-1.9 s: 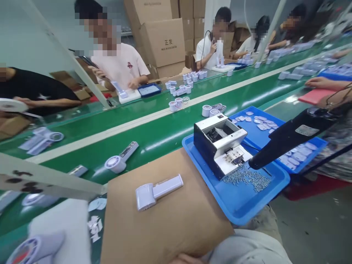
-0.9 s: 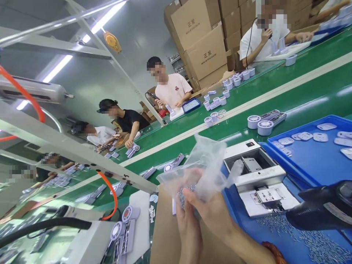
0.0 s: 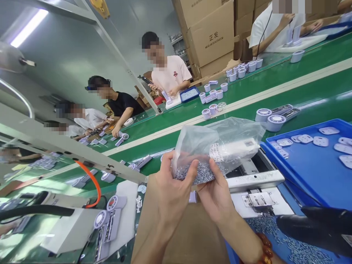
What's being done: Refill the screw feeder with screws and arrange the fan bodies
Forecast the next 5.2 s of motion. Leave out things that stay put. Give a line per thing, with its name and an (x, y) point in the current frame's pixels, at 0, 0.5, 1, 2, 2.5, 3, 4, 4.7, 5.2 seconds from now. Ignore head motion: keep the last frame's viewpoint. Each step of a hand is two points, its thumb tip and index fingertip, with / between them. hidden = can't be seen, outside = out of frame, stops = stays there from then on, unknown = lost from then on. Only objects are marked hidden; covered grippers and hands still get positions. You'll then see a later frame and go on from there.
clear plastic bag of screws: (212, 152) (218, 147) (220, 144) (221, 141) (221, 143) (222, 142) (219, 140) (221, 138) (223, 137)
left hand: (196, 159)/(182, 158) (198, 152)/(193, 151) (200, 148)/(197, 147) (199, 148)/(197, 148) (199, 149)/(197, 149) (200, 148)/(198, 149) (198, 148)/(195, 148) (198, 147)/(197, 146) (199, 146)/(198, 145)
right hand: (208, 157)/(200, 156) (210, 154)/(203, 151) (211, 150)/(199, 149) (207, 150)/(199, 148) (207, 151)/(198, 149) (208, 150)/(197, 149) (205, 150)/(196, 149) (208, 149)/(197, 149) (210, 149)/(197, 148)

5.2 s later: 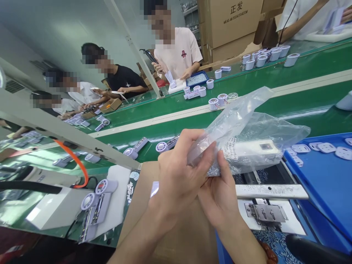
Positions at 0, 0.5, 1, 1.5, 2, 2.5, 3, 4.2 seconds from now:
clear plastic bag of screws: (240, 136) (240, 136) (240, 135) (241, 135) (241, 133) (243, 127) (252, 132) (246, 146)
left hand: (207, 143)/(207, 143) (208, 143)/(208, 141) (208, 143)/(210, 139) (210, 142)/(209, 134) (207, 139)/(210, 138) (212, 133)/(212, 132) (215, 134)/(217, 130) (215, 138)/(210, 143)
right hand: (219, 150)/(201, 145) (218, 149)/(199, 145) (218, 148)/(199, 144) (220, 148)/(200, 145) (220, 147)/(200, 147) (219, 152)/(203, 143) (223, 159)/(209, 164) (232, 161)/(201, 145)

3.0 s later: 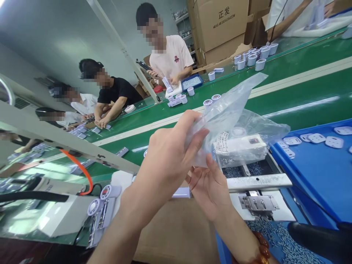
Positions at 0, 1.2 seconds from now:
clear plastic bag of screws: (231, 128) (229, 142)
left hand: (199, 133)/(201, 129) (199, 136)/(195, 141)
right hand: (208, 155)/(199, 161) (215, 156)/(192, 145)

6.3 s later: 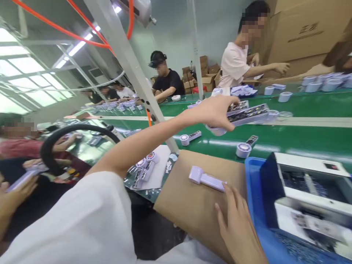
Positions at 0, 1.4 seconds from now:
lavender fan body: (207, 179) (189, 179)
pair of lavender fan bodies: (239, 117) (189, 159)
left hand: (227, 129)/(237, 106) (193, 183)/(196, 181)
right hand: (224, 205)/(221, 188) (208, 194)/(206, 178)

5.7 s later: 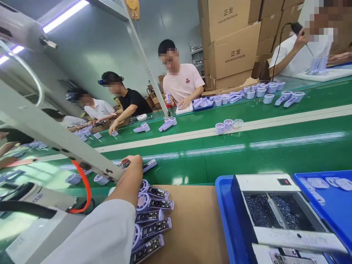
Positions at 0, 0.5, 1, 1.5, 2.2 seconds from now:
pair of lavender fan bodies: hidden hidden (152, 167) (185, 185) outside

